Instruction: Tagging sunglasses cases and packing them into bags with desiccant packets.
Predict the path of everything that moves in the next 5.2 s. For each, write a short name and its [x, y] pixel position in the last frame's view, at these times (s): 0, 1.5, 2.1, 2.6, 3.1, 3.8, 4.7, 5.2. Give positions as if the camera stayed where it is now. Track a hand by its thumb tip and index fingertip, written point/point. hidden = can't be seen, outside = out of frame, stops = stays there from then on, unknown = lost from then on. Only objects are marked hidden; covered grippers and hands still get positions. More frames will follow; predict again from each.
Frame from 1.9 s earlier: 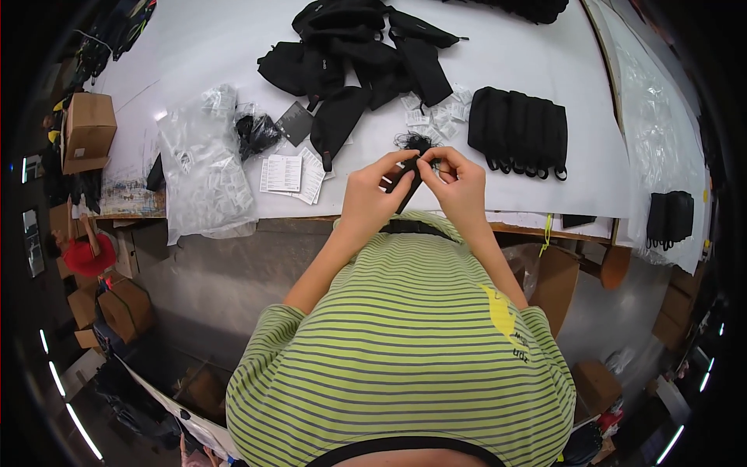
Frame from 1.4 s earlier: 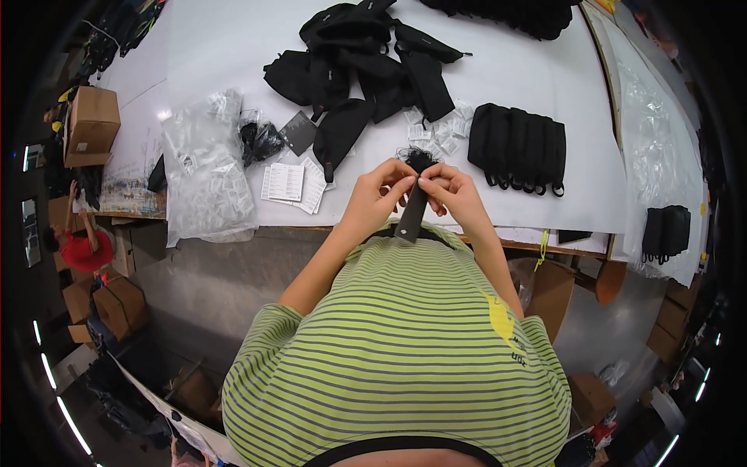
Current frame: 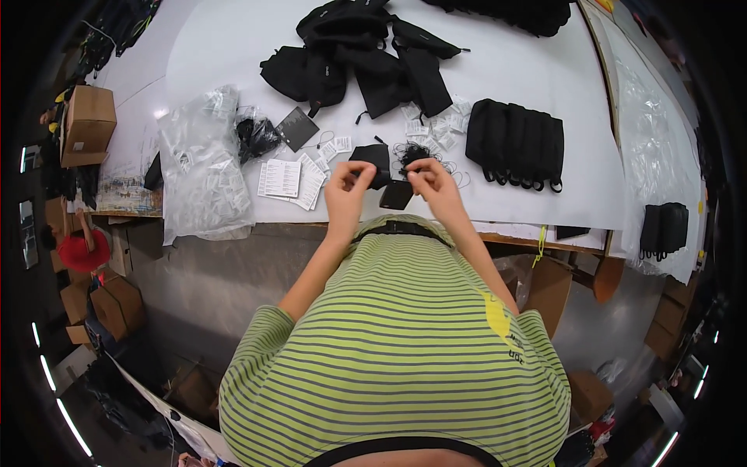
black zippered sunglasses case: [371, 161] [389, 199] [389, 198] [362, 218] [350, 226] [379, 231] [351, 182] [432, 217]
black hang tag with white label: [396, 195] [414, 201] [415, 200] [425, 184] [420, 190] hidden [481, 180] [494, 145]
thin black tag string: [391, 175] [405, 192] [416, 183] [449, 186] [444, 192] hidden [454, 175] hidden
left hand: [374, 173]/[373, 172] [401, 196]/[397, 198] [386, 176]/[393, 171] [349, 209]/[357, 201] [333, 224]/[328, 221] [352, 246]/[348, 236] [333, 191]/[327, 187] [402, 221]/[398, 206]
right hand: [407, 185]/[407, 179] [414, 189]/[414, 190] [422, 179]/[421, 184] [456, 178]/[451, 186] [452, 183]/[447, 190] [395, 226]/[375, 192] [478, 200]/[473, 172] [508, 144]/[490, 151]

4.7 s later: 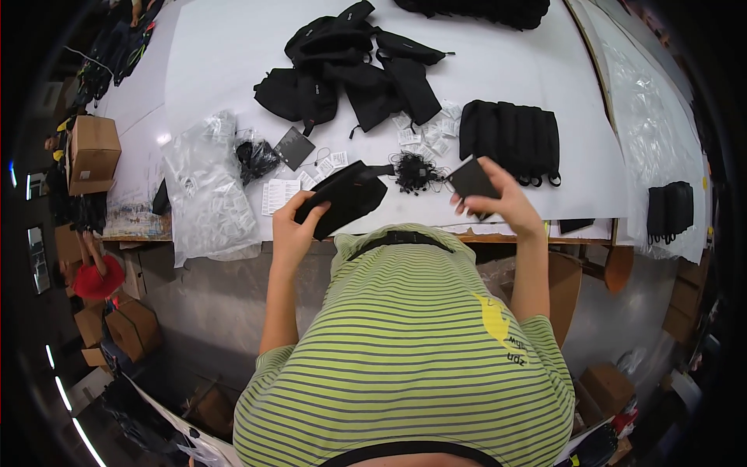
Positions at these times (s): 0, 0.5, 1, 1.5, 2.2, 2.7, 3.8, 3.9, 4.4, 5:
black zippered sunglasses case: [344, 196] [420, 223] [434, 210] [452, 218] [481, 190] [445, 165] [487, 208] [488, 206] [453, 158] [484, 214]
black hang tag with white label: [472, 182] [484, 145] [482, 173] hidden hidden hidden hidden hidden hidden hidden
left hand: [329, 206]/[323, 203] [397, 230]/[392, 215] [413, 223]/[408, 210] [435, 186]/[434, 181] [474, 182]/[470, 167] [439, 172]/[439, 161] [492, 200]/[484, 189] [490, 196]/[483, 188] [434, 147]/[437, 144] [440, 210]/[444, 179]
right hand: [470, 202]/[464, 175] [498, 142]/[480, 152] [480, 181]/[485, 189] [464, 237]/[473, 227] [486, 211]/[496, 210] [479, 205]/[488, 190] [521, 171]/[527, 162] [522, 173]/[527, 168] [499, 209]/[510, 191] [510, 219]/[511, 194]

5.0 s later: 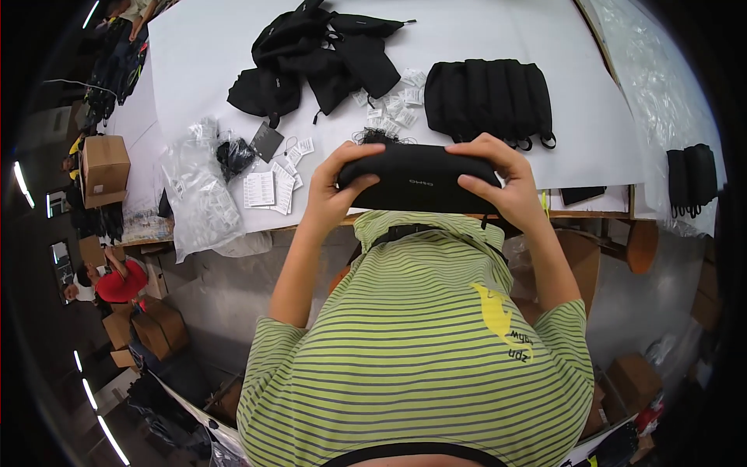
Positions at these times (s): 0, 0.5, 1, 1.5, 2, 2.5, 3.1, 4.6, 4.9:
black zippered sunglasses case: [418, 179] [486, 155] [540, 91] [552, 97] stops
black hang tag with white label: hidden hidden hidden [266, 183] [261, 182] [327, 182] [315, 171] [403, 178] [409, 166]
thin black tag string: hidden hidden hidden hidden [427, 155] [425, 155] [417, 135] [402, 143] [419, 132]
left hand: [378, 182]/[373, 146] [338, 180]/[337, 168] [276, 191]/[257, 188] [268, 190]/[260, 187] [262, 188]/[261, 190] [325, 190]/[320, 181] [316, 165]/[308, 157] [395, 149]/[398, 145] [361, 78]/[359, 70]
right hand: [462, 183]/[455, 151] [530, 172]/[521, 146] [539, 127]/[545, 102] [545, 121]/[556, 108] [482, 134]/[485, 132] [438, 148]/[443, 147] [422, 120]/[422, 121] [406, 148]/[410, 154] [422, 135]/[422, 143]

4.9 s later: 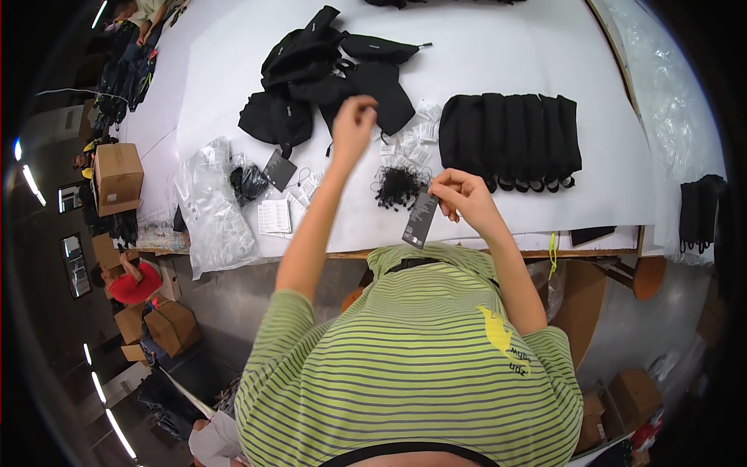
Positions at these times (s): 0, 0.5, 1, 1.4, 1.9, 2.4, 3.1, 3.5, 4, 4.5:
black zippered sunglasses case: [385, 99] [384, 113] [388, 193] [396, 196] [389, 200] [400, 213] [399, 216] hidden hidden hidden
black hang tag with white label: [420, 218] [434, 196] [425, 235] [425, 245] [414, 256] [426, 248] [422, 261] [443, 258] [400, 222] [403, 224]
thin black tag string: [431, 189] [445, 189] [405, 227] [405, 241] [398, 238] [417, 251] [414, 261] [414, 246] [416, 283] [397, 292]
left hand: [375, 113]/[373, 105] [357, 111]/[347, 110] [394, 228]/[398, 220] [400, 235]/[400, 227] [385, 237]/[383, 233] [413, 250]/[414, 246] [417, 259]/[412, 262] [398, 226]/[405, 219] [449, 262]/[446, 209] [425, 232]/[409, 190]
right hand: [434, 187]/[434, 194] [445, 195]/[445, 196] [411, 232]/[412, 226] [414, 245]/[413, 238] [418, 237]/[421, 228] [429, 237]/[427, 232] [421, 254]/[420, 247] [422, 235]/[419, 225] [443, 230]/[431, 223] [420, 247]/[406, 239]

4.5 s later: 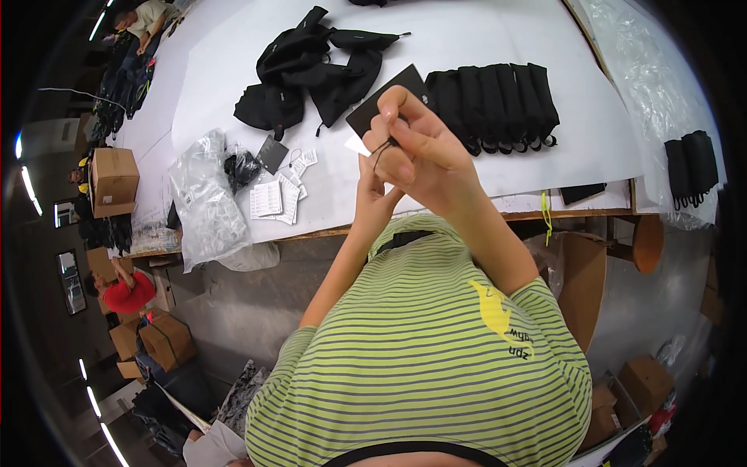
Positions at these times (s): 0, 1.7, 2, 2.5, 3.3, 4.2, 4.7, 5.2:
black zippered sunglasses case: hidden [444, 190] [422, 173] [416, 192] [420, 201] [425, 198] [445, 213] [441, 197]
black hang tag with white label: [383, 103] hidden [474, 188] [531, 116] [501, 113] [515, 126] [486, 149] [453, 175]
left hand: [414, 182]/[395, 145] [428, 204]/[421, 202] [409, 189]/[404, 185] [401, 205]/[394, 198] [404, 217]/[394, 207] [414, 217]/[405, 204] [434, 216]/[432, 199] [391, 119]/[383, 110]
right hand: [401, 124]/[388, 120] [510, 172]/[456, 174] [476, 206]/[453, 174] [539, 121]/[522, 120] [504, 112]/[508, 138] [522, 132]/[519, 133] [449, 193]/[453, 185] [465, 213]/[471, 195]

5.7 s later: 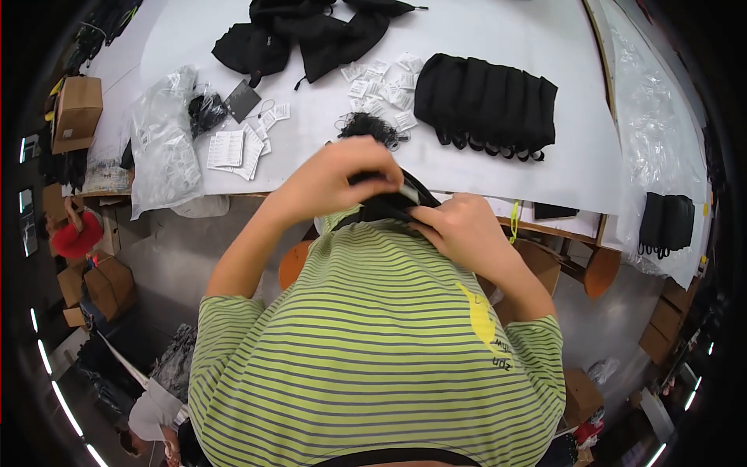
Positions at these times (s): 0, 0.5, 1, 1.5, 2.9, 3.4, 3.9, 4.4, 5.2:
black zippered sunglasses case: [394, 201] [389, 207] [393, 203] [363, 154] [380, 140] [391, 150] [409, 169] [409, 184] [557, 120]
left hand: [388, 182]/[392, 171] [372, 224]/[380, 203] [368, 214]/[361, 198] [374, 160]/[379, 151] [373, 116]/[386, 121] [366, 132]/[382, 130] [364, 157]/[367, 138] [367, 166]/[371, 152] [344, 149]/[335, 143]
right hand: [419, 228]/[418, 216] [413, 240]/[411, 226] [425, 229]/[429, 220] [405, 201]/[414, 192] [414, 193]/[419, 187] [416, 196]/[402, 163] [452, 185]/[462, 154] [466, 177]/[457, 165] [548, 142]/[557, 136]

